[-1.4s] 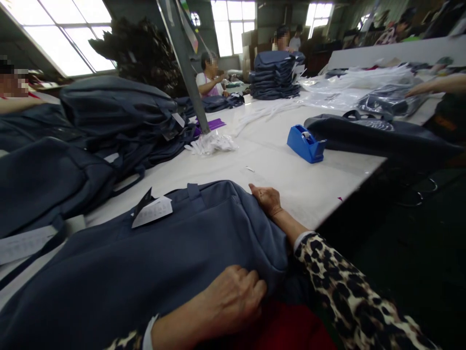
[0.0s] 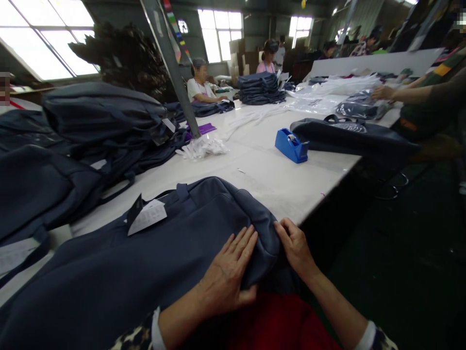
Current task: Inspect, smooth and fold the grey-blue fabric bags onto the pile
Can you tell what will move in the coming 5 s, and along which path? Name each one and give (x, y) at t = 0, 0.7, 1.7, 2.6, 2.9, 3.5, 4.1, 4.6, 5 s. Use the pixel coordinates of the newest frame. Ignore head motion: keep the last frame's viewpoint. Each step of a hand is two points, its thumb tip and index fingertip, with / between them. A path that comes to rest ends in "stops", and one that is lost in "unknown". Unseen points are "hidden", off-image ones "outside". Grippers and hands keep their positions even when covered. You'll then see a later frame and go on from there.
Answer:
grey-blue fabric duffel bag: (153, 264) (152, 265) (141, 298) (130, 314) outside hidden hidden hidden hidden
left hand: (250, 282)/(259, 236) (248, 278)/(256, 244) (248, 282)/(248, 277) (244, 272)/(247, 240) (243, 343)/(235, 307) unknown
right hand: (279, 226)/(284, 238) (268, 265)/(260, 259) (257, 281)/(250, 263) (269, 265)/(259, 270) (268, 309)/(257, 311) (296, 323)/(278, 299) unknown

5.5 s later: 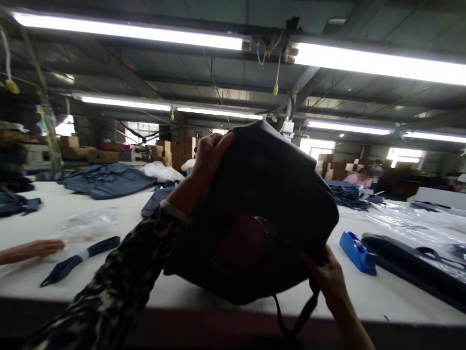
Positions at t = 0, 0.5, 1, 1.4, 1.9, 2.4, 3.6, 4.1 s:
grey-blue fabric duffel bag: (251, 214) (246, 264) (241, 256) (243, 257) (249, 261) (246, 260) (241, 260) (236, 262)
left hand: (233, 135)/(228, 149) (276, 193)/(269, 191) (275, 330)/(279, 286) (273, 300)/(271, 296) (211, 272)/(216, 270) (195, 299)/(202, 282) (199, 282)/(197, 284) (181, 287)/(188, 282)
right hand: (300, 251)/(307, 241) (294, 273)/(293, 273) (294, 275)/(293, 282) (298, 278)/(293, 282) (293, 312)/(290, 312) (272, 270)/(272, 274) (207, 306)/(206, 314) (289, 314)/(285, 332)

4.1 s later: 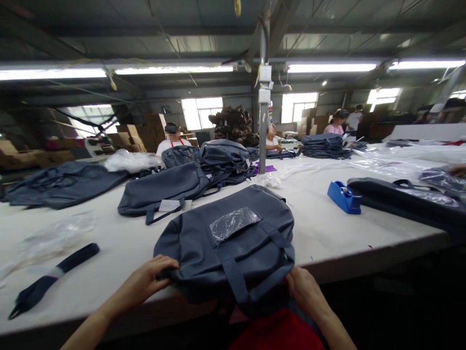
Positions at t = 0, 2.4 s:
grey-blue fabric duffel bag: (229, 238) (240, 237)
left hand: (173, 279)/(181, 270) (262, 195)/(258, 189)

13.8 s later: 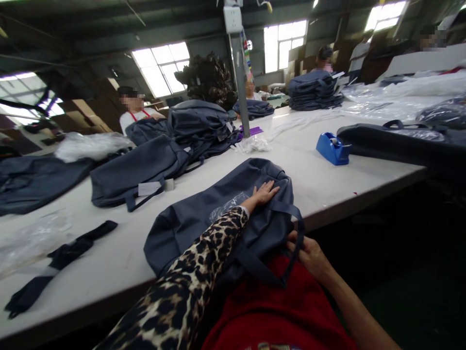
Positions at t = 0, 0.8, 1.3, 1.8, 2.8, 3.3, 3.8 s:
grey-blue fabric duffel bag: (222, 219) (232, 219) (235, 219) (232, 220) (240, 213) (224, 202) (233, 216)
left hand: (279, 187)/(275, 181) (280, 189)/(275, 182) (272, 194)/(268, 185) (203, 276)/(200, 238) (226, 276)/(219, 250) (222, 253)/(218, 256) (205, 248)/(204, 248)

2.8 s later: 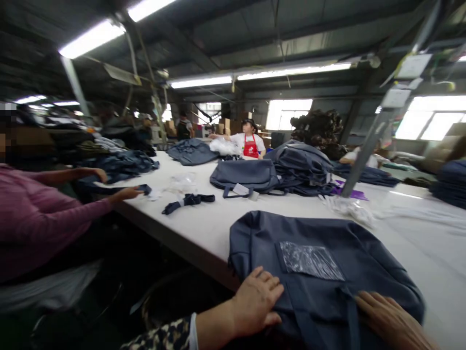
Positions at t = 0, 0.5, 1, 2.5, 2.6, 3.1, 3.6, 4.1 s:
grey-blue fabric duffel bag: (317, 272) (305, 247) (317, 272) (306, 252) (303, 249) (289, 241) (283, 241) (279, 244)
left hand: (281, 325)/(284, 290) (278, 294)/(273, 293) (280, 277)/(277, 276) (276, 241)/(289, 245) (277, 243)/(291, 247) (271, 242)/(285, 243) (278, 266)/(282, 268) (255, 258)/(267, 265)

